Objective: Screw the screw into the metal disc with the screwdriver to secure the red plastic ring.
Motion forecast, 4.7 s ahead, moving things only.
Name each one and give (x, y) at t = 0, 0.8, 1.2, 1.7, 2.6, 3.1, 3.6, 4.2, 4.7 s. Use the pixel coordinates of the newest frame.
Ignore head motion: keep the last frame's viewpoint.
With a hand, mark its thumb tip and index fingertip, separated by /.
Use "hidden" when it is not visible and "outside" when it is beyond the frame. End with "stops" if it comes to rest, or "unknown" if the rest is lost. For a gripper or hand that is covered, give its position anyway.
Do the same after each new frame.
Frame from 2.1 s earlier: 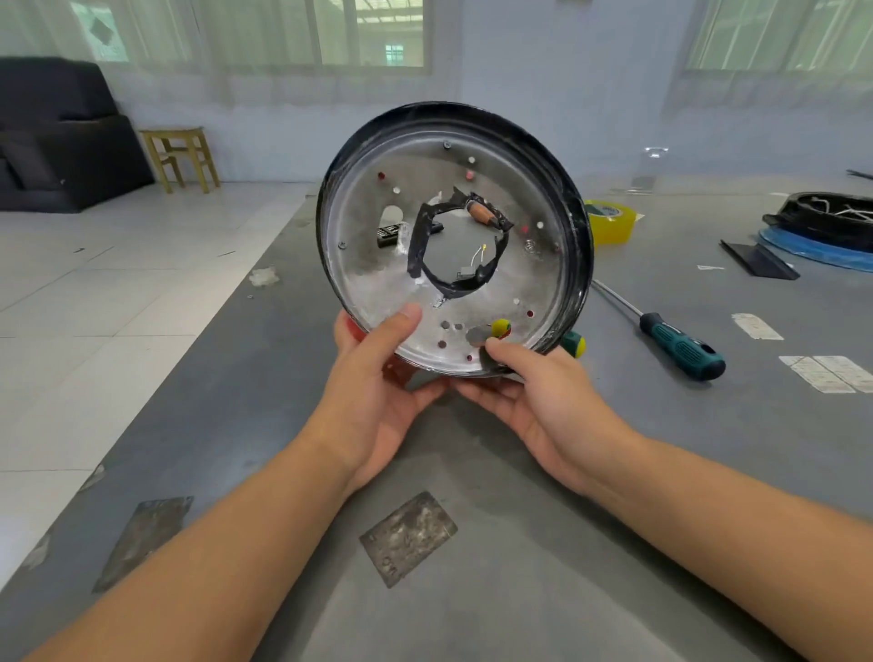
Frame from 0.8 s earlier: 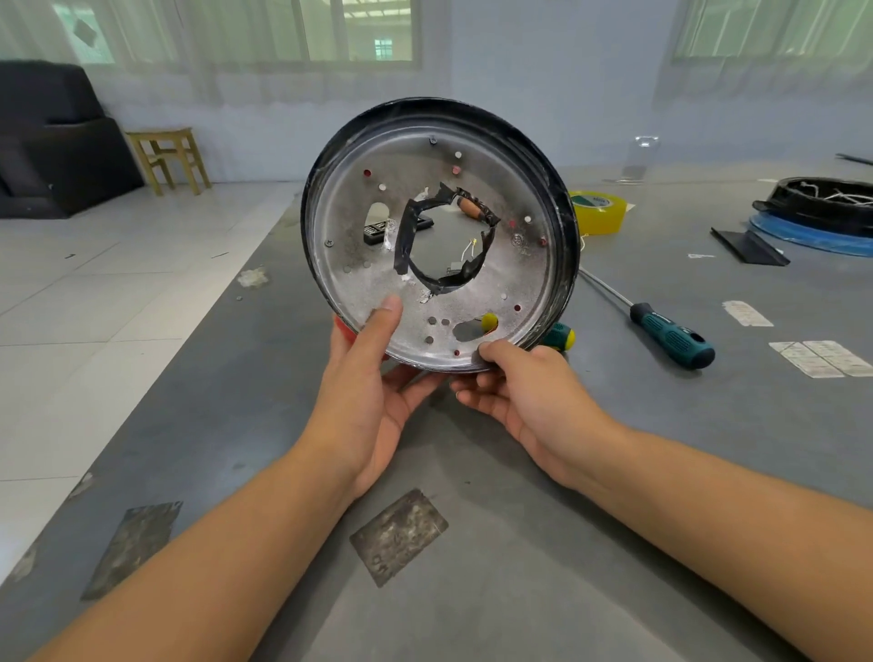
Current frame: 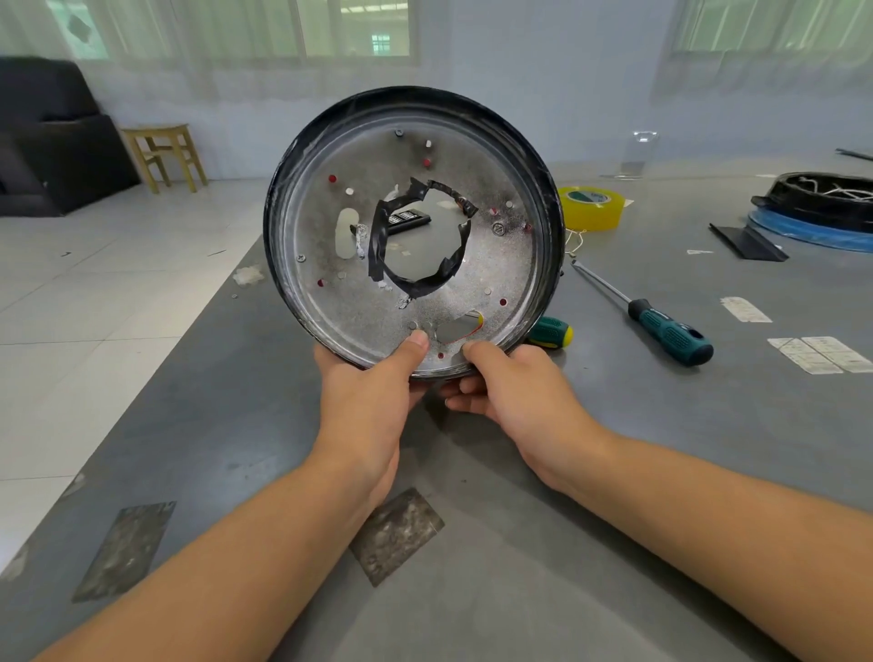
metal disc with red plastic ring: (413, 232) (385, 239) (354, 234) (363, 235) (374, 237) (387, 241) (394, 242) stops
small silver screw: hidden hidden hidden (539, 283) (392, 324) (401, 346) stops
left hand: (421, 334)/(377, 313) (391, 326)/(342, 309) (368, 318)/(318, 306) (374, 322)/(328, 307) (377, 323)/(325, 306) (373, 321)/(325, 305) (375, 324)/(327, 307) (378, 327)/(329, 305) (375, 324)/(322, 303)
right hand: (464, 347)/(438, 347) (461, 296)/(463, 380) (561, 294)/(558, 291) (545, 280)/(541, 277) (404, 327)/(403, 320) (412, 346)/(401, 339) (401, 351)/(393, 347) (403, 354)/(405, 348) (403, 354)/(407, 346)

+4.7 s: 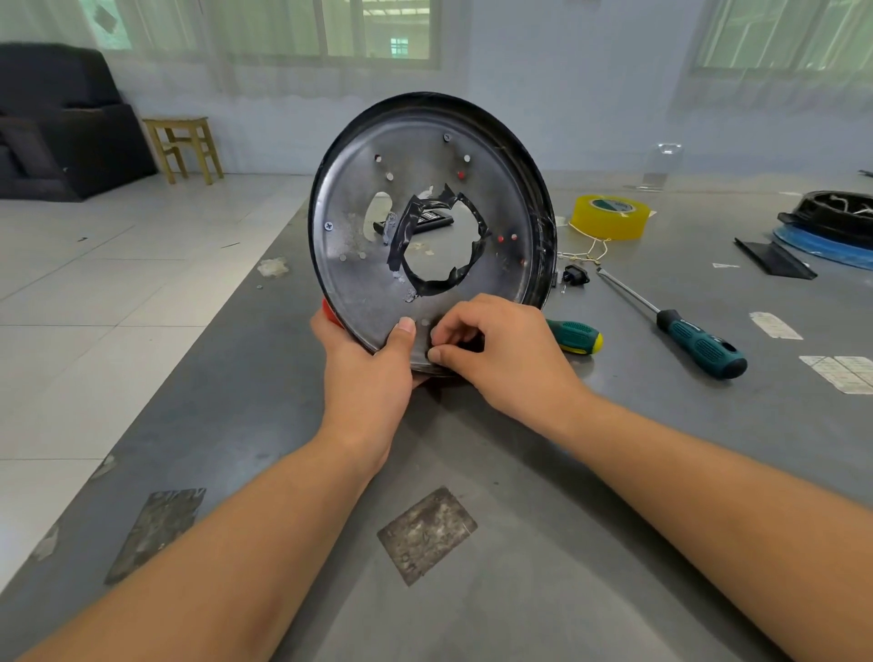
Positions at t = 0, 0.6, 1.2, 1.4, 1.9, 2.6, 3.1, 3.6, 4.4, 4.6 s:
metal disc with red plastic ring: (432, 235) (424, 235) (371, 223) (320, 220) (320, 216) (340, 211) (362, 213) (382, 216) (392, 221) (413, 224)
green and yellow screwdriver: (563, 334) (563, 334) (538, 324) (564, 295) (489, 362) (484, 367) (489, 371) (489, 379) (498, 374) (507, 395)
small silver screw: (430, 349) (426, 351) (392, 334) (359, 328) (357, 327) (359, 327) (366, 328) (373, 328) (382, 334) (390, 333)
left hand: (406, 321)/(353, 297) (407, 315)/(348, 294) (364, 311)/(319, 291) (333, 308)/(287, 297) (330, 308)/(280, 292) (336, 298)/(281, 275) (342, 299)/(294, 278) (356, 300)/(315, 278) (365, 303)/(326, 279) (375, 304)/(343, 279)
right hand: (434, 352)/(438, 344) (474, 327)/(454, 318) (536, 329)/(545, 326) (560, 300)/(558, 307) (487, 374)/(470, 352) (475, 372)/(463, 356) (471, 382)/(493, 372) (450, 384)/(480, 382) (480, 365)/(500, 392) (470, 360)/(482, 393)

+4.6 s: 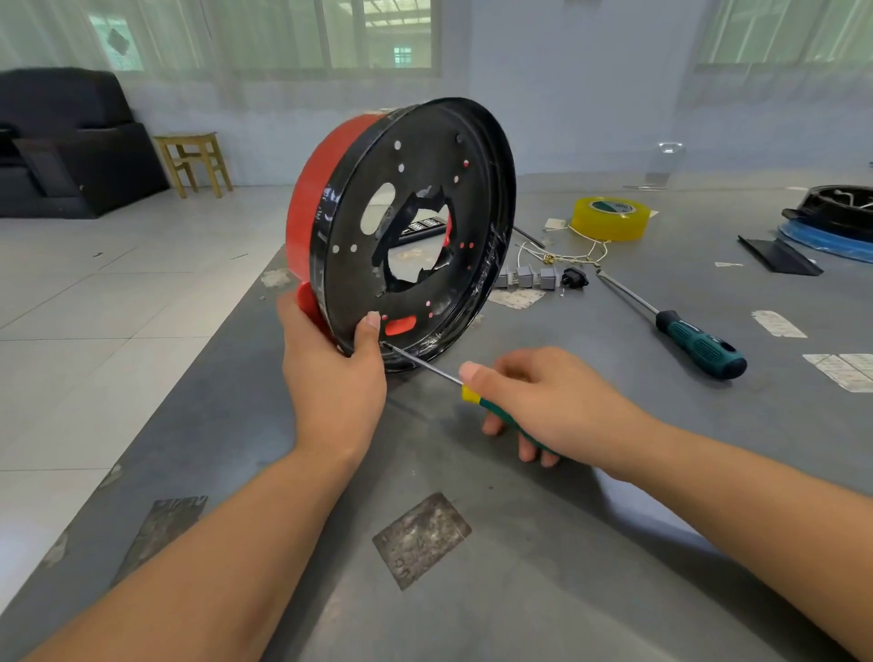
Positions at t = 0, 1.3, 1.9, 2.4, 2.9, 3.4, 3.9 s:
metal disc with red plastic ring: (404, 233) (355, 240) (353, 240) stops
green and yellow screwdriver: (486, 401) (471, 334) (467, 334) stops
small silver screw: (385, 341) (366, 345) stops
left hand: (370, 313)/(337, 290) (341, 317)/(295, 301) stops
right hand: (462, 366)/(477, 398) (502, 341)/(505, 302) (505, 325)/(501, 311) (490, 335)/(508, 314) (487, 350)/(497, 289) (489, 344)/(506, 306) (487, 340)/(512, 327)

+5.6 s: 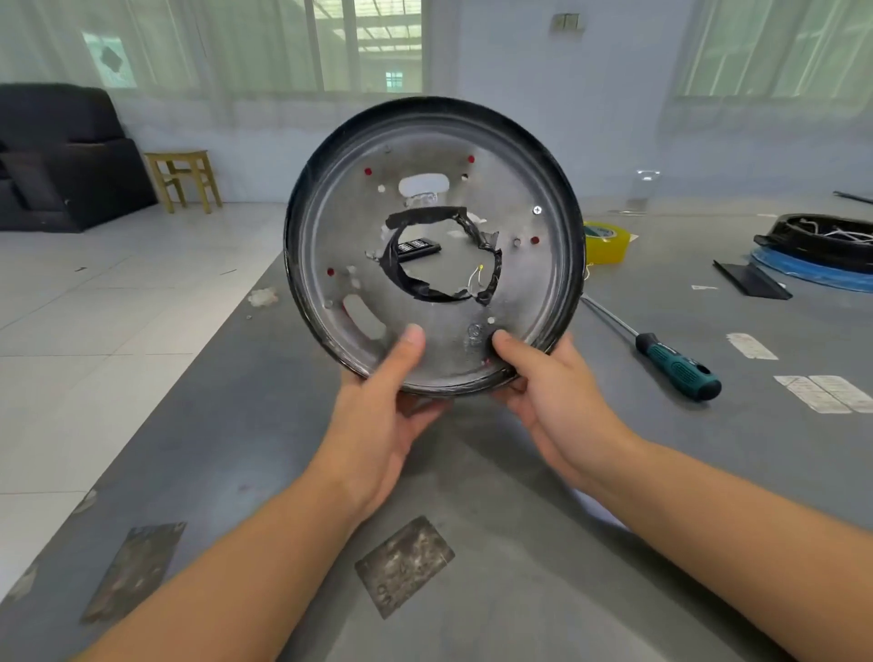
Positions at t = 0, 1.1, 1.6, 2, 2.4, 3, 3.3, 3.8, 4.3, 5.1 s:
metal disc with red plastic ring: (435, 247) (394, 262) (387, 260) (389, 258) (394, 262) (409, 265) (415, 265) (418, 264) (422, 262) (418, 256)
small silver screw: (327, 303) (297, 300) (294, 301) (294, 299) (296, 293) (310, 289) (316, 288) stops
small silver screw: hidden (545, 314) (541, 317) (539, 316) (492, 310) (448, 364) (445, 368) (435, 377) stops
left hand: (422, 329)/(414, 321) (392, 350)/(369, 334) (390, 350)/(368, 333) (389, 347)/(362, 329) (388, 346)/(351, 334) (393, 348)/(357, 332) (398, 350)/(360, 332) (398, 350)/(360, 332) (400, 349)/(363, 328) (395, 351)/(360, 323)
right hand: (495, 337)/(501, 309) (574, 314)/(574, 319) (544, 310)/(548, 308) (552, 303)/(548, 304) (500, 309)/(502, 306) (458, 367)/(450, 359) (455, 372)/(449, 365) (438, 371)/(435, 368) (437, 367)/(448, 367) (437, 365)/(447, 365)

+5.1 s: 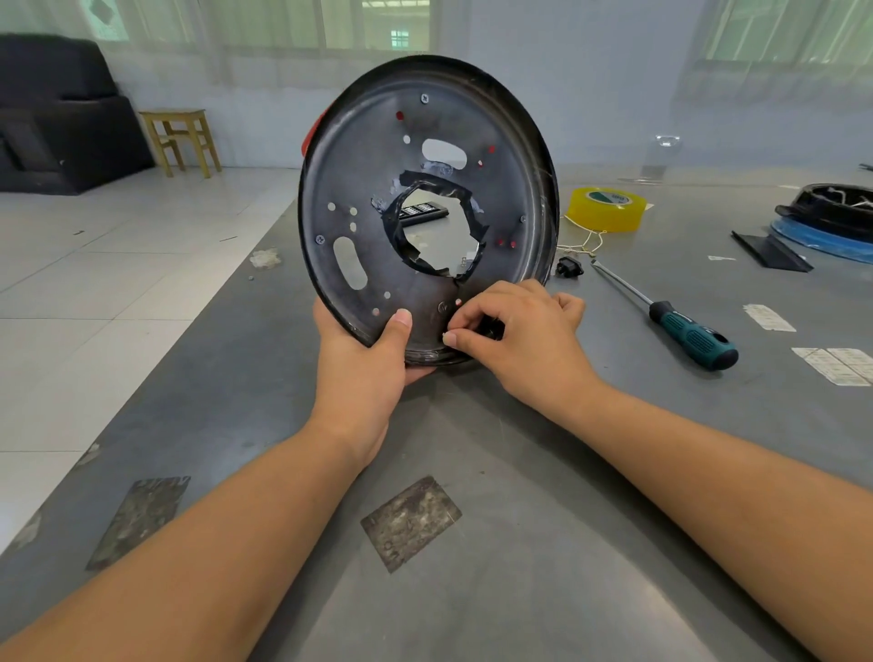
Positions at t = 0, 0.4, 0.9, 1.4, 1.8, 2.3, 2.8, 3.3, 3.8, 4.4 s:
metal disc with red plastic ring: (428, 212) (423, 216) (429, 218) (422, 221) (416, 223) (411, 221) (422, 218) (429, 214) (434, 208) (444, 200)
small silver screw: (321, 239) (317, 242) (324, 239) (318, 239) (313, 236) (307, 233) (318, 226) (325, 223) (331, 217) (342, 221)
small silver screw: (445, 336) (444, 341) (438, 340) (463, 320) (449, 324) (451, 327) (441, 341) (443, 337) stops
left hand: (403, 311)/(366, 282) (399, 312)/(361, 283) (401, 313)/(359, 287) (400, 311)/(360, 286) (389, 295)/(357, 287) (377, 289)/(353, 288) (383, 291)/(352, 281) (390, 295)/(357, 281) (401, 294)/(355, 274) (408, 304)/(353, 270)
right hand: (445, 327)/(456, 328) (450, 326)/(451, 326) (437, 331)/(460, 338) (472, 308)/(474, 312) (449, 319)/(452, 317) (455, 322)/(453, 319) (444, 341)/(442, 333) (441, 340)/(442, 329) (445, 338)/(448, 337) (447, 336)/(451, 333)

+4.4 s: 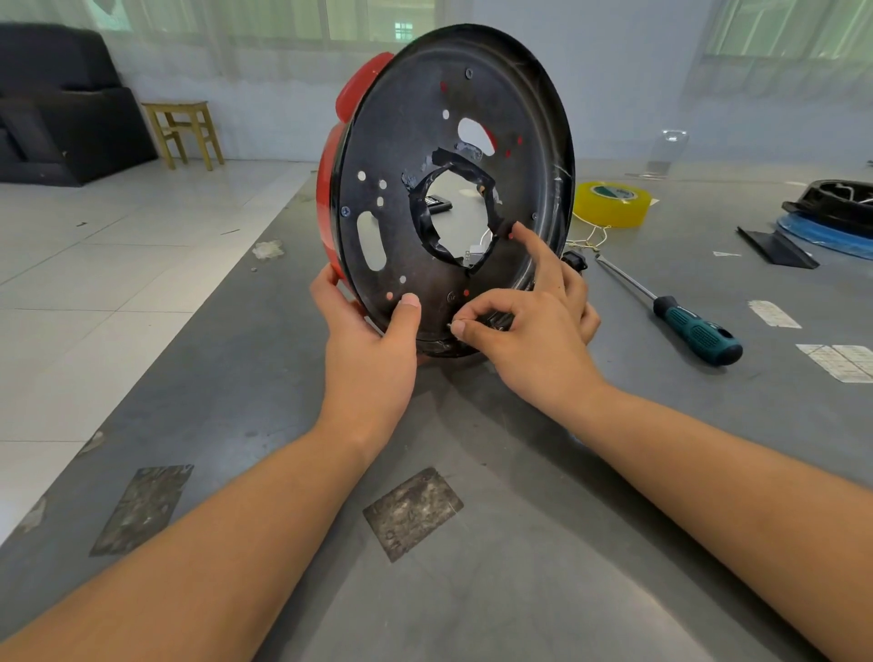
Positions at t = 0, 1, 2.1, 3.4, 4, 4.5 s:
metal disc with red plastic ring: (449, 191) (438, 180) (423, 198) (422, 207) (376, 206) (332, 199)
green and yellow screwdriver: hidden hidden hidden hidden (512, 320) (556, 271)
small silver screw: (345, 212) (329, 226) (318, 228) (318, 232) (281, 242) (242, 245)
small silver screw: (450, 325) (451, 318) (450, 324) (450, 327) (421, 316) (391, 307)
left hand: (411, 295)/(356, 261) (405, 304)/(354, 272) (400, 298)/(356, 279) (396, 298)/(359, 286) (370, 298)/(333, 287) (347, 298)/(306, 291)
right hand: (450, 328)/(454, 325) (456, 305)/(460, 320) (455, 309)/(457, 314) (472, 304)/(458, 302) (517, 337)/(526, 314) (571, 277)/(569, 266)

